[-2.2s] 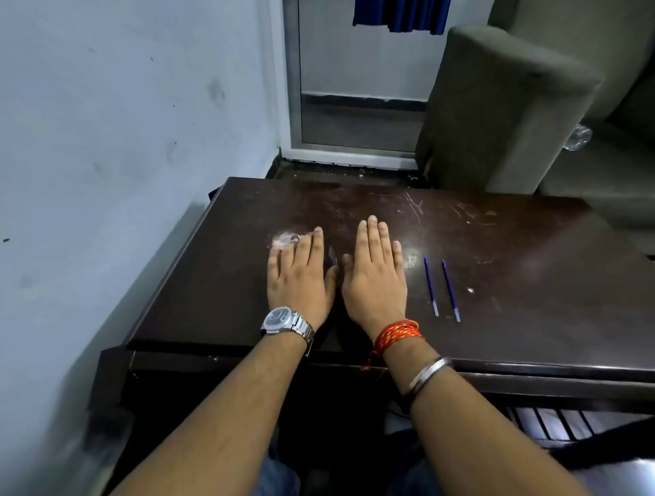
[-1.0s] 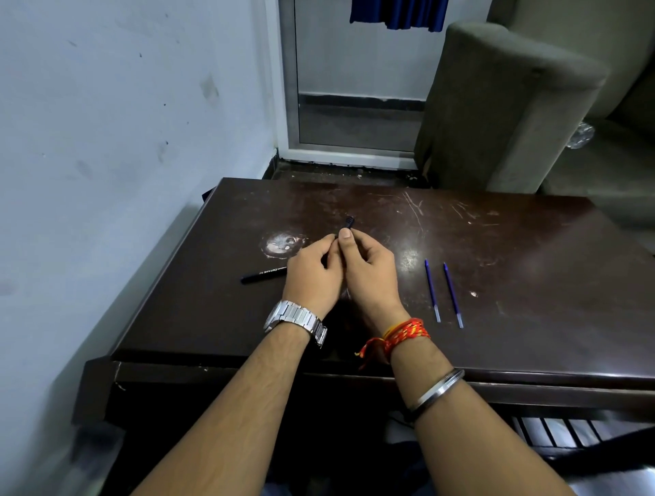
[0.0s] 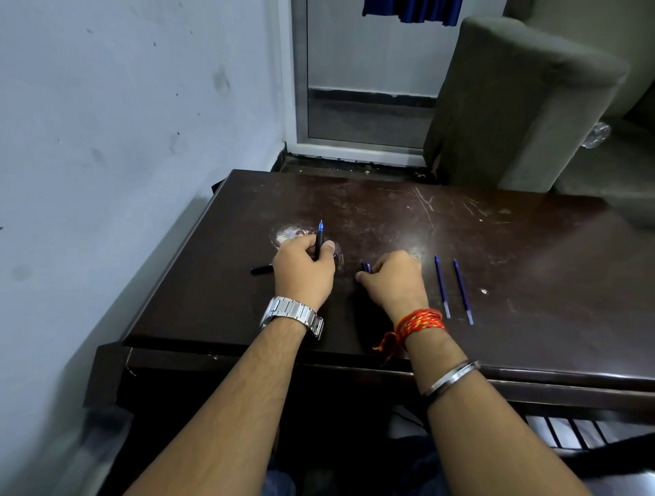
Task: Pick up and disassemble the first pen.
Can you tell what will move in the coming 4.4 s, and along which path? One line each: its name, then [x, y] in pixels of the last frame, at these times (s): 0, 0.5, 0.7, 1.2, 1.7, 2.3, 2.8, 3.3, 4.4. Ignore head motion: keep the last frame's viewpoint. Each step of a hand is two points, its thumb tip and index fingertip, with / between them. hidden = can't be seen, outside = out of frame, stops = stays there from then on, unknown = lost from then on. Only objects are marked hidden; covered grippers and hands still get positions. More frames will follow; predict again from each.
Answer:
black pen: [317, 248] [331, 251] [339, 260] [347, 252] [346, 251] [344, 250] [339, 255] [345, 251] [348, 262]
black pen cap: [366, 268] hidden hidden hidden hidden hidden hidden hidden [379, 281]
black pen grip with blue tip: [320, 230] [342, 231] [354, 227] [358, 219] [357, 218] [354, 216] [356, 218] [360, 216] [415, 207]
left hand: [328, 238]/[328, 256] [337, 254]/[343, 265] [349, 258]/[354, 259] [352, 250]/[354, 264] [351, 252]/[357, 254] [350, 250]/[354, 249] [349, 251]/[351, 258] [353, 249]/[354, 249] [365, 255]/[369, 252]
right hand: [360, 272]/[374, 277] [350, 224]/[350, 247] [337, 232]/[343, 240] [358, 224]/[346, 230] [359, 219]/[349, 225] [357, 227]/[364, 214] [344, 226]/[361, 216] [359, 219]/[368, 210] [401, 212]/[416, 213]

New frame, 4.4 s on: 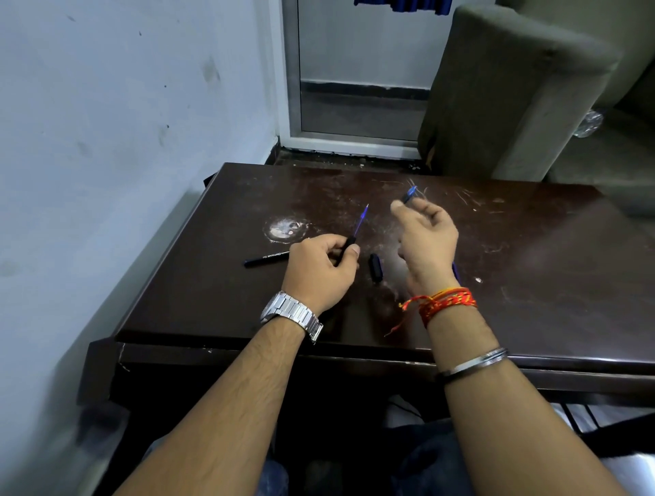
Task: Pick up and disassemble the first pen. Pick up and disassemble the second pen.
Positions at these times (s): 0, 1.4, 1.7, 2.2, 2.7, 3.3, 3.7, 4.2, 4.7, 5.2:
black pen: [342, 253] [340, 252] [340, 252] [329, 250] [313, 255] [312, 258] [309, 258] [305, 254] [305, 244] [322, 246]
black pen: [279, 257] [279, 257] [279, 257] [279, 257] [279, 257] [260, 263] [262, 252] stops
black pen grip with blue tip: [408, 195] [389, 271] stops
blue ink refill: [360, 222] [354, 223] [358, 220] [366, 222] [323, 245] [316, 254] [316, 252] [313, 253] [316, 243] hidden
blue ink refill: [435, 273] [435, 273] [435, 273] [435, 273] [435, 273] [435, 273] [435, 273] [435, 273] [430, 252] [428, 255]
black pen cap: hidden hidden hidden hidden [323, 249] [308, 245] [289, 235] stops
left hand: [359, 245]/[363, 242] [354, 246]/[350, 251] [354, 250]/[352, 253] [354, 248]/[349, 257] [321, 264]/[313, 275] [314, 271]/[304, 278] [312, 270]/[300, 276] [313, 269]/[300, 273] [318, 244]/[313, 267] [330, 239]/[326, 265]
right hand: [395, 202]/[410, 202] [376, 226]/[377, 242] [349, 226]/[349, 238] [359, 216]/[357, 227] [359, 227]/[361, 231] [364, 234]/[367, 234] [364, 235]/[368, 233] [360, 239]/[367, 236] [429, 264]/[432, 261] [435, 269]/[435, 265]

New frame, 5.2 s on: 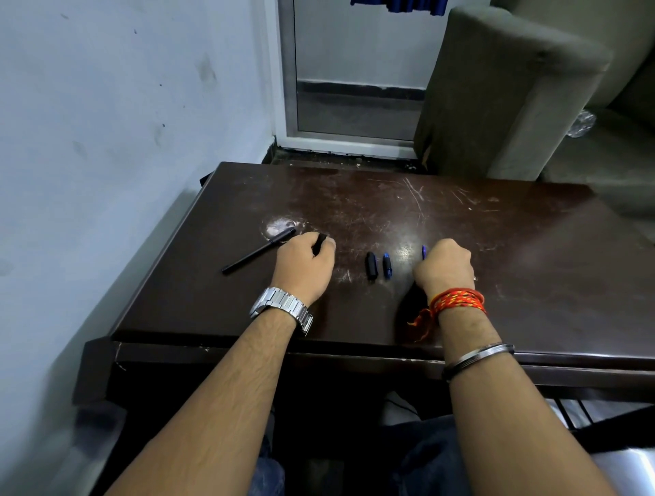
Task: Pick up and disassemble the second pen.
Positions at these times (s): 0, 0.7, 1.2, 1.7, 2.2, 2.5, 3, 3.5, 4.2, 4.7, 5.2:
black pen: [318, 244] [350, 263] [352, 265] [343, 267] [337, 258] [341, 261] [351, 256] [352, 254] [350, 254] [349, 251] [341, 247]
black pen grip with blue tip: [387, 266] [387, 266] [387, 266] [387, 261] [387, 257] [391, 250] [388, 187] [377, 192] [378, 188] [370, 195] [352, 212]
blue ink refill: [424, 253] [386, 201] [372, 204] [349, 213] [340, 214] [348, 220] [360, 227] [362, 230] [358, 227] [356, 230] hidden
left hand: [327, 237]/[322, 263] [372, 258]/[363, 243] [371, 260]/[367, 244] [352, 251]/[355, 235] [353, 243]/[346, 233] [357, 251]/[349, 240] [368, 262]/[361, 248] [369, 261]/[360, 248] [365, 261]/[358, 247] [364, 260]/[356, 245] [356, 252]/[352, 240]
right hand: [431, 267]/[431, 263] [389, 195]/[386, 189] [374, 200]/[370, 196] [343, 221]/[344, 225] [390, 263]/[393, 267] [391, 254]/[393, 258] [375, 201]/[377, 191] [365, 205]/[367, 195] [366, 202]/[368, 191] [360, 207]/[359, 201] [342, 226]/[346, 228]

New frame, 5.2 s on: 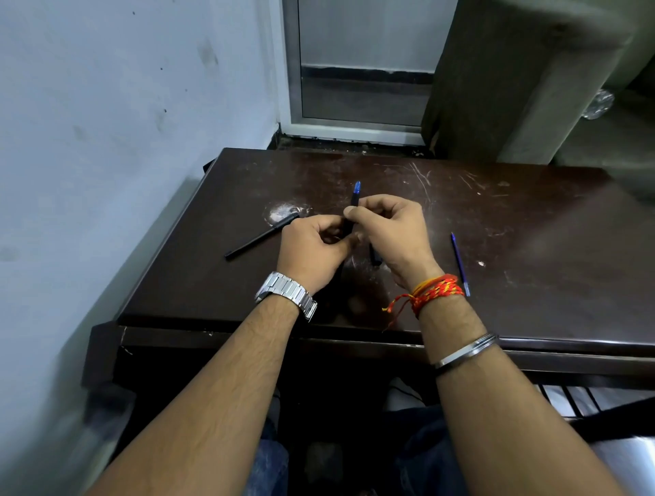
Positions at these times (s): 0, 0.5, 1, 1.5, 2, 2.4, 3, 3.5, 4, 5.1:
black pen cap: [375, 256] [375, 256] [375, 256] [375, 256] [375, 256] [375, 256] [375, 256] [375, 256] [376, 245] [360, 200]
black pen grip with blue tip: [355, 194] [356, 195] [364, 195] [369, 196] [366, 193] [361, 196] [361, 197] [358, 198] [348, 204] hidden
left hand: [360, 237]/[356, 224] [361, 234]/[355, 219] [363, 235]/[360, 225] [370, 238]/[364, 222] [369, 235]/[356, 223] [368, 233]/[350, 215] [362, 237]/[357, 229] [358, 234]/[358, 227] [354, 234]/[350, 230] [362, 241]/[362, 236]
right hand: [346, 210]/[350, 212] [354, 202]/[355, 192] [344, 205]/[358, 195] [354, 202]/[353, 197] [355, 199]/[356, 192] [350, 203]/[351, 195] [350, 205]/[349, 199] [347, 205]/[350, 202] [366, 247]/[381, 249] [359, 204]/[367, 176]

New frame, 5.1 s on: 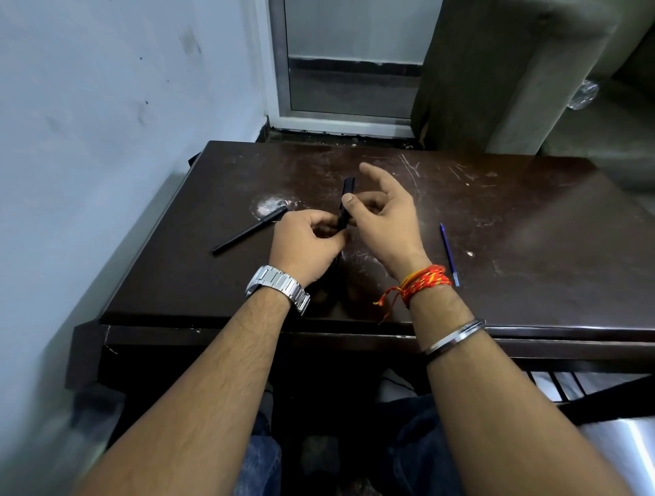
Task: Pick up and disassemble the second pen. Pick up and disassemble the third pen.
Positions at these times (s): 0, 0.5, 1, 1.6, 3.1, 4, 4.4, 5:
black pen: [342, 223] [331, 221] [334, 224] [335, 219] [396, 242] [402, 243] [403, 245] [400, 225]
black pen cap: [348, 191] [340, 192] [348, 191] [349, 191] [396, 215] [396, 224] [399, 224] [399, 220]
left hand: [351, 233]/[350, 228] [331, 231]/[331, 209] [344, 236]/[338, 216] [334, 226]/[329, 196] [308, 235]/[299, 228] [311, 249]/[301, 240] [312, 249]/[300, 238] [291, 230]/[283, 225]
right hand: [347, 196]/[355, 167] [327, 221]/[334, 169] [347, 198]/[346, 176] [331, 219]/[346, 175] [392, 230]/[398, 229] [400, 236]/[413, 233] [396, 235]/[412, 235] [392, 223]/[404, 233]

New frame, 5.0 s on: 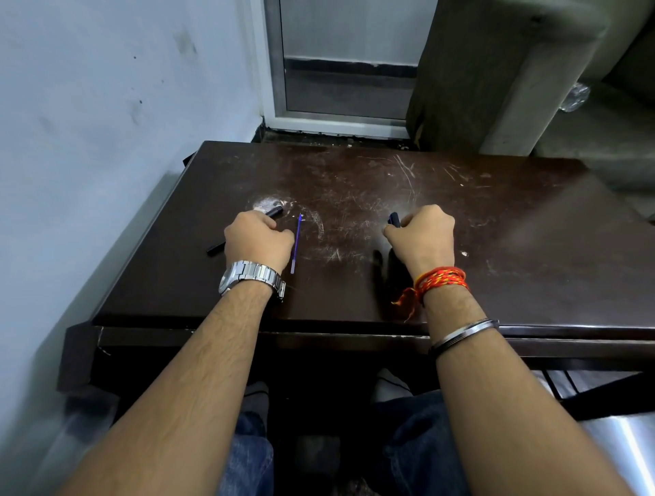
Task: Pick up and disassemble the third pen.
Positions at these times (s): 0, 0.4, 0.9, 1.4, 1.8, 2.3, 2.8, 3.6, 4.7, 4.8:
black pen: [221, 246] [258, 221] [282, 207] [327, 222] [326, 222] [301, 199] [300, 204] [318, 221] stops
black pen cap: [274, 212] [273, 214] [289, 190] [354, 186] [356, 181] [348, 222] hidden hidden hidden hidden
left hand: [287, 230]/[278, 225] [259, 231]/[249, 219] [276, 215]/[278, 211] [338, 207]/[350, 206] [347, 206]/[351, 194] [311, 198]/[319, 207] [309, 202]/[312, 205] [310, 194]/[318, 186] [324, 191]/[316, 200] [320, 198]/[323, 201]
right hand: [387, 223]/[400, 234] [379, 229]/[388, 239] [333, 213]/[338, 228] [340, 188]/[334, 205] [344, 182]/[338, 201] [350, 212]/[335, 212] [330, 244]/[350, 244] [311, 234]/[301, 246] [302, 240]/[308, 243] [306, 237]/[312, 240]

